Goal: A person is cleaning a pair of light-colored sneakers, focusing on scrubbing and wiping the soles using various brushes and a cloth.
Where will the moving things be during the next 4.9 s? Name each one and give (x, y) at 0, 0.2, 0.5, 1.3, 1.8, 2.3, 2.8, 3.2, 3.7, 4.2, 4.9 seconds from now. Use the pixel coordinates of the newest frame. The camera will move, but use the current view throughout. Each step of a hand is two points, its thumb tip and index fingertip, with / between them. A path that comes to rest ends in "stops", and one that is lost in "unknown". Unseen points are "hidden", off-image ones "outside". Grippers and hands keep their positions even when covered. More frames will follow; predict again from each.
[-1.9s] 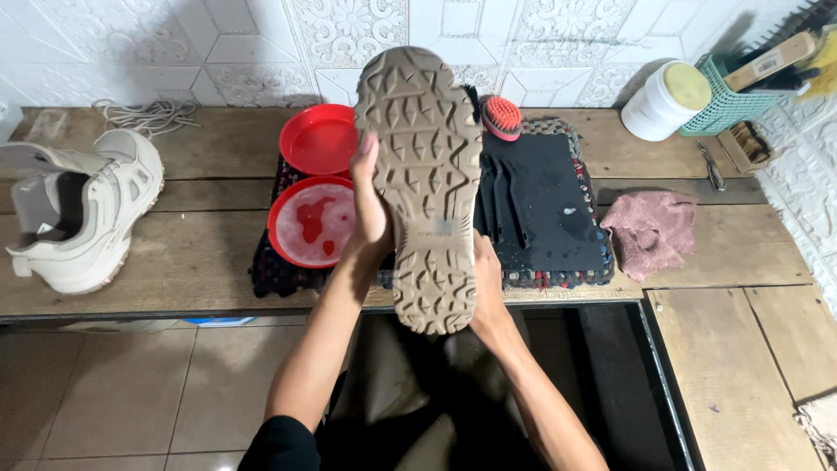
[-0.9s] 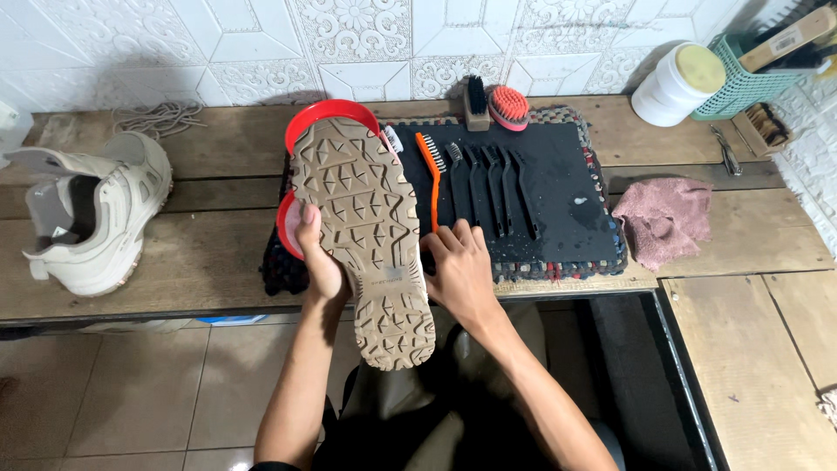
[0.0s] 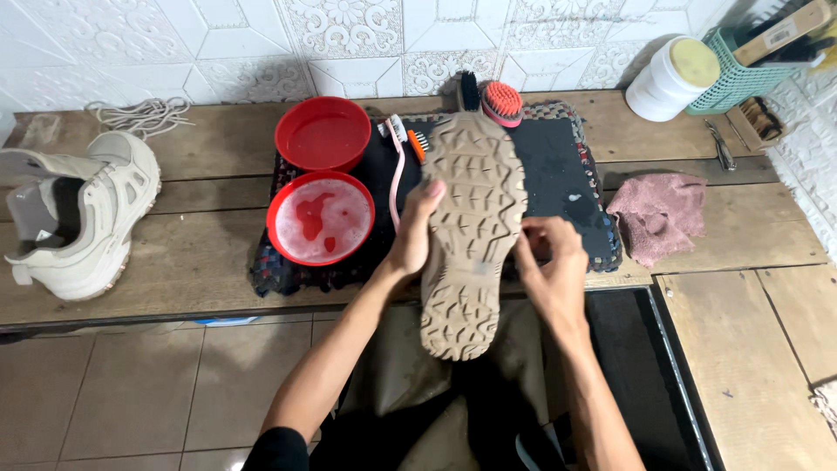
beige sneaker with tan treaded sole: (468, 233) (533, 215) (565, 252) (462, 291) (461, 293) (444, 300) (443, 302) (446, 305) (464, 287) (469, 330) (450, 341)
thin black detailing brush: (488, 192) (488, 192) (488, 192) (488, 192) (473, 143) (366, 117) (340, 185) (354, 187) (435, 133) (549, 220) (487, 272)
left hand: (431, 193)/(446, 180) (527, 161)/(552, 149) (557, 202)/(576, 196) (427, 257)/(440, 260) (430, 262)/(447, 260) (424, 262)/(444, 256) (421, 261)/(446, 254) (420, 264)/(450, 253) (424, 251)/(445, 241) (451, 281)/(465, 228) (432, 274)/(448, 229)
right hand: (517, 236)/(521, 230) (548, 224)/(562, 216) (554, 209)/(561, 213) (486, 196)/(505, 202) (477, 160)/(495, 165) (373, 113)/(377, 113) (353, 187)/(352, 177) (372, 182)/(368, 183) (448, 137)/(448, 136) (525, 244)/(552, 196) (445, 296)/(481, 271)

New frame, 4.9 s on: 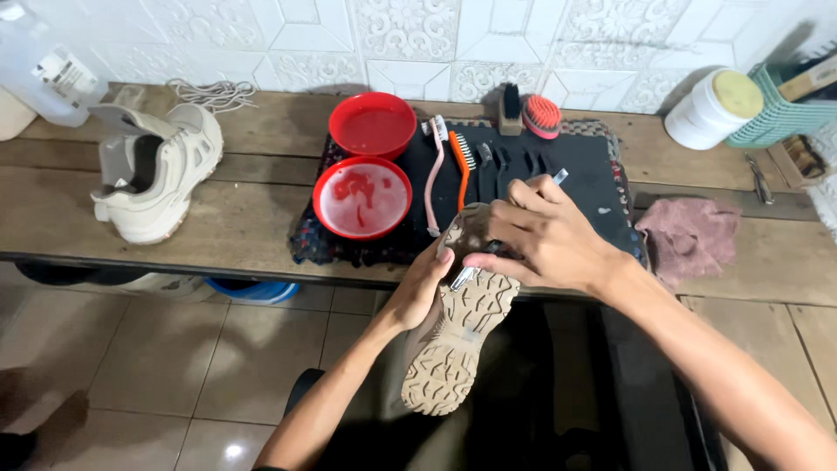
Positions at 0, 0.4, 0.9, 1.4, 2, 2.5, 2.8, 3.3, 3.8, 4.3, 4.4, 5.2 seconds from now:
beige sneaker with tan treaded sole: (462, 311) (447, 310) (435, 308) (446, 306) (461, 321) (461, 321) (458, 325) (464, 316) (464, 315) (458, 310) (461, 308) (458, 314)
thin black detailing brush: (504, 235) (430, 109) (390, 125) (405, 159) (498, 245) (505, 244) (503, 255) (509, 232) (521, 206) (495, 252) (517, 206) (444, 113)
left hand: (453, 245)/(472, 211) (420, 250)/(437, 219) (404, 248)/(425, 221) (416, 245)/(436, 219) (455, 252)/(480, 219) (459, 245)/(479, 229) (475, 250)/(496, 228) (456, 247)/(472, 232) (456, 240)/(474, 223) (452, 241)/(474, 219) (450, 237)/(465, 217) (435, 256)/(451, 246)
right hand: (463, 264)/(498, 249) (443, 127)/(439, 105) (397, 135)/(389, 124) (420, 159)/(406, 156) (464, 267)/(492, 252) (472, 273)/(497, 252) (469, 281)/(499, 263) (483, 252)/(513, 232) (494, 221)/(523, 205) (465, 272)/(496, 258) (490, 217)/(521, 210) (460, 130)/(450, 110)

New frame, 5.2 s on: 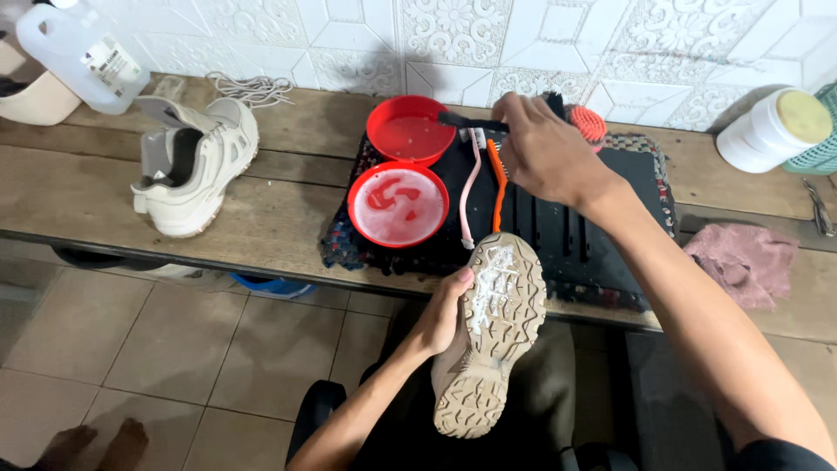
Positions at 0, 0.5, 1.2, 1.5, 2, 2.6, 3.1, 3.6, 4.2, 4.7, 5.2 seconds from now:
beige sneaker with tan treaded sole: (490, 334) (492, 329) (492, 337) (495, 333) (505, 343) (509, 364) (511, 366) (506, 367) (513, 360) (513, 364) (510, 369)
thin black detailing brush: (492, 126) (450, 127) (462, 175) (486, 183) (548, 265) (579, 254) (569, 286) (550, 304) (570, 272) (560, 292) (553, 302)
left hand: (471, 272)/(486, 261) (471, 275)/(492, 275) (470, 282)/(495, 266) (478, 274)/(505, 244) (486, 280)/(509, 247) (507, 292)/(535, 273) (509, 286)/(533, 271) (507, 285)/(531, 270) (500, 284)/(526, 267) (505, 283)/(529, 267) (511, 287)/(523, 268)
right hand: (508, 145)/(499, 123) (458, 133)/(460, 133) (479, 188)/(462, 174) (512, 189)/(492, 182) (514, 275)/(555, 270) (549, 261)/(586, 252) (532, 294)/(567, 281) (514, 312)/(552, 304) (542, 273)/(575, 272) (530, 291)/(562, 290) (522, 299)/(557, 302)

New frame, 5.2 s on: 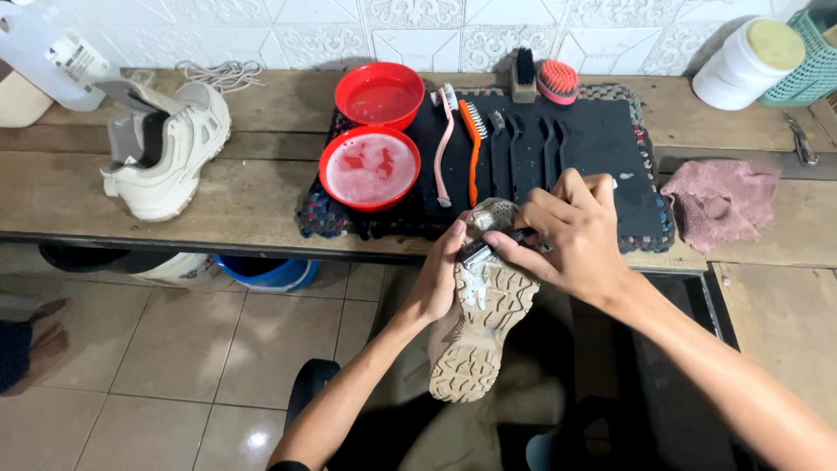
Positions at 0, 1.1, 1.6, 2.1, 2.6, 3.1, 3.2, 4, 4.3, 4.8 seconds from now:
thin black detailing brush: (522, 234) (510, 254) (516, 248) (542, 212) (551, 184) (546, 191) (546, 190) (525, 228) (521, 236) (507, 237)
left hand: (472, 215)/(491, 205) (478, 221)/(505, 215) (460, 217)/(473, 207) (468, 211)/(481, 194) (472, 215)/(487, 191) (469, 225)/(490, 197) (467, 223)/(489, 194) (452, 219)/(468, 203) (471, 211)/(478, 201) (476, 228)/(503, 218)
right hand: (490, 234)/(526, 235) (480, 280)/(515, 257) (487, 267)/(527, 249) (514, 221)/(550, 208) (522, 184)/(559, 183) (523, 176)/(551, 188) (515, 186)/(542, 200) (502, 208)/(528, 225) (481, 237)/(516, 249) (467, 271)/(499, 256)

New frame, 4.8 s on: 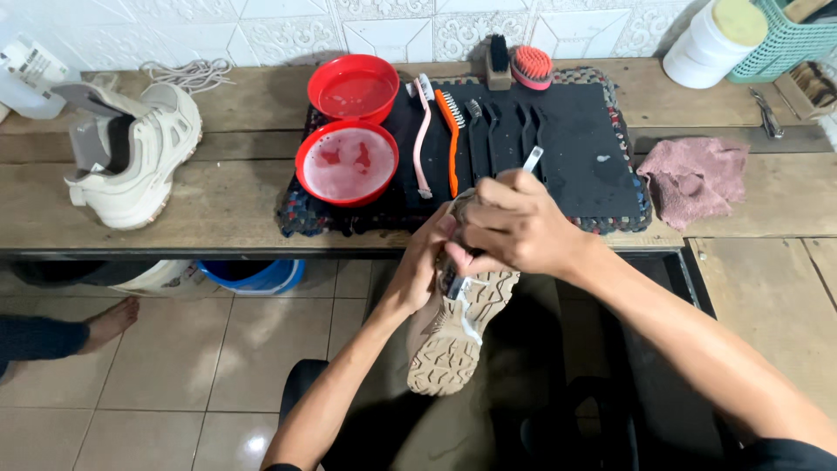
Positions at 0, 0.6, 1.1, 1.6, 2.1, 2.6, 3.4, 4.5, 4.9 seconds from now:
beige sneaker with tan treaded sole: (459, 297) (457, 287) (455, 284) (456, 279) (464, 279) (474, 278) (510, 280) (509, 294) (502, 296)
thin black detailing brush: (488, 228) (521, 193) (529, 201) (535, 205) (543, 214) (552, 234) (622, 215) (598, 233) (569, 254)
left hand: (457, 220)/(483, 209) (454, 199)/(463, 190) (444, 198)/(455, 191) (439, 194)/(453, 180) (450, 197)/(460, 178) (468, 191)/(476, 179) (496, 198)/(503, 188) (507, 211)/(519, 198) (514, 216)/(531, 205)
right hand: (449, 263)/(481, 247) (485, 211)/(520, 205) (490, 216)/(526, 214) (495, 219)/(530, 220) (501, 215)/(539, 223) (508, 226)/(543, 245) (585, 210)/(616, 226) (561, 233)/(592, 248) (529, 270)/(567, 271)

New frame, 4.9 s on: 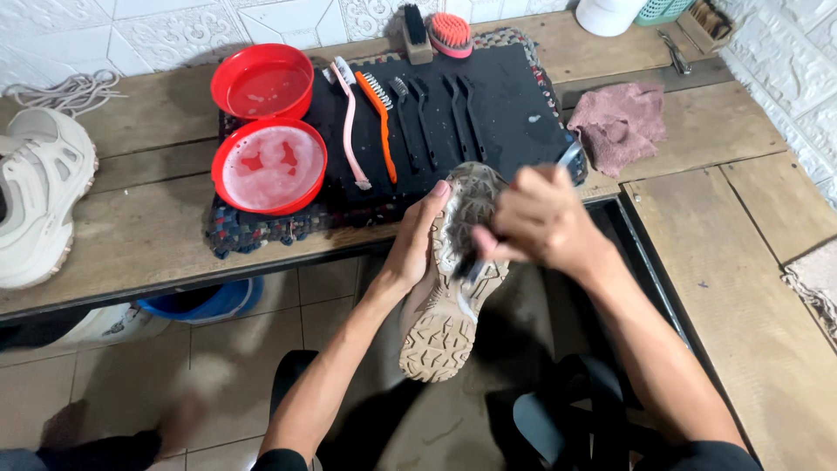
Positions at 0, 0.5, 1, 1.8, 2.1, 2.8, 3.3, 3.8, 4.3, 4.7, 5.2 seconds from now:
beige sneaker with tan treaded sole: (455, 275) (451, 280) (459, 271) (455, 284) (442, 274) (437, 264) (452, 277) (432, 264) (453, 279) (458, 285) (462, 282)
thin black detailing brush: (511, 220) (502, 222) (530, 169) (351, 60) (307, 68) (299, 120) (323, 120) (482, 181) (492, 235) (508, 204) (505, 199)
left hand: (450, 191)/(468, 177) (459, 184)/(481, 172) (456, 182)/(467, 160) (419, 211)/(429, 198) (396, 205)/(427, 195) (397, 197)/(431, 192) (405, 222)/(421, 213) (394, 201)/(391, 230) (438, 198)/(467, 189) (446, 202)/(461, 187) (443, 201)/(459, 189)
right hand: (475, 244)/(513, 236) (457, 232)/(495, 239) (494, 169)/(531, 181) (376, 61)/(350, 48) (316, 62)/(289, 55) (311, 120)/(297, 109) (348, 121)/(334, 119) (457, 211)/(476, 168) (462, 253)/(496, 232) (488, 219)/(525, 192) (475, 210)/(515, 194)

